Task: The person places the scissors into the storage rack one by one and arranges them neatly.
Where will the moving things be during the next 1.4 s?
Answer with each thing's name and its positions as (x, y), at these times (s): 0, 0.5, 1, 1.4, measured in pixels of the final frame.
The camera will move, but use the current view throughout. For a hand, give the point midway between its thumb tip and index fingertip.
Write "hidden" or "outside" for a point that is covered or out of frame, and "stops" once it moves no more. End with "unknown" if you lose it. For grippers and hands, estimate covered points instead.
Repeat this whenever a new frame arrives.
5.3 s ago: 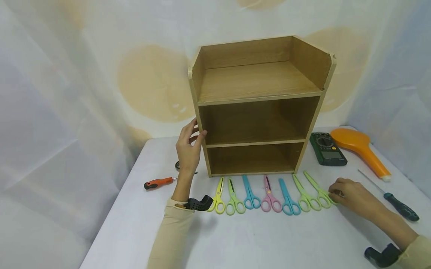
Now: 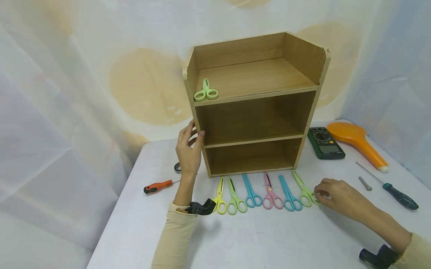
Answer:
light green scissors: (304, 191) (305, 190) (306, 186) (301, 177)
right hand: (315, 197) (316, 196) (319, 193) (317, 186)

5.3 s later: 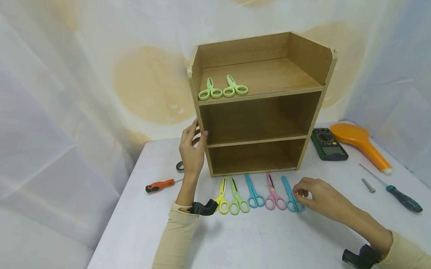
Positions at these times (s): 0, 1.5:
blue scissors: (291, 195) (291, 178)

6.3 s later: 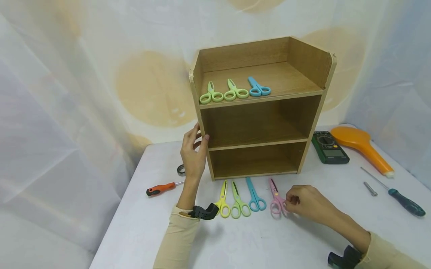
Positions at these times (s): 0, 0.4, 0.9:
pink scissors: (277, 199) (282, 186) (285, 150)
right hand: (287, 204) (293, 194) (301, 164)

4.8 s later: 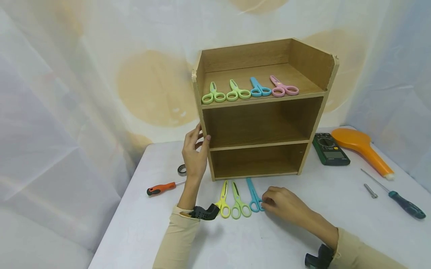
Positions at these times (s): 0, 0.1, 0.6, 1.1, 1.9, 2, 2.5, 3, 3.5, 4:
blue scissors: (255, 197) (255, 196) (257, 198) (254, 181) (222, 136) stops
right hand: (263, 204) (263, 203) (266, 203) (263, 188) (230, 142) (228, 140) (227, 138) (242, 154) (254, 198) (255, 211)

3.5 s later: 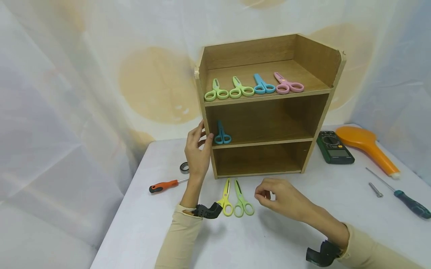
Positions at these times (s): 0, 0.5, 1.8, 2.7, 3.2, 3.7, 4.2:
light green scissors: (241, 200) (241, 200) (247, 200) (247, 163) (245, 142) (240, 129) (239, 132)
right hand: (257, 197) (258, 210) (259, 204) (259, 163) (259, 143) (250, 130) (250, 132)

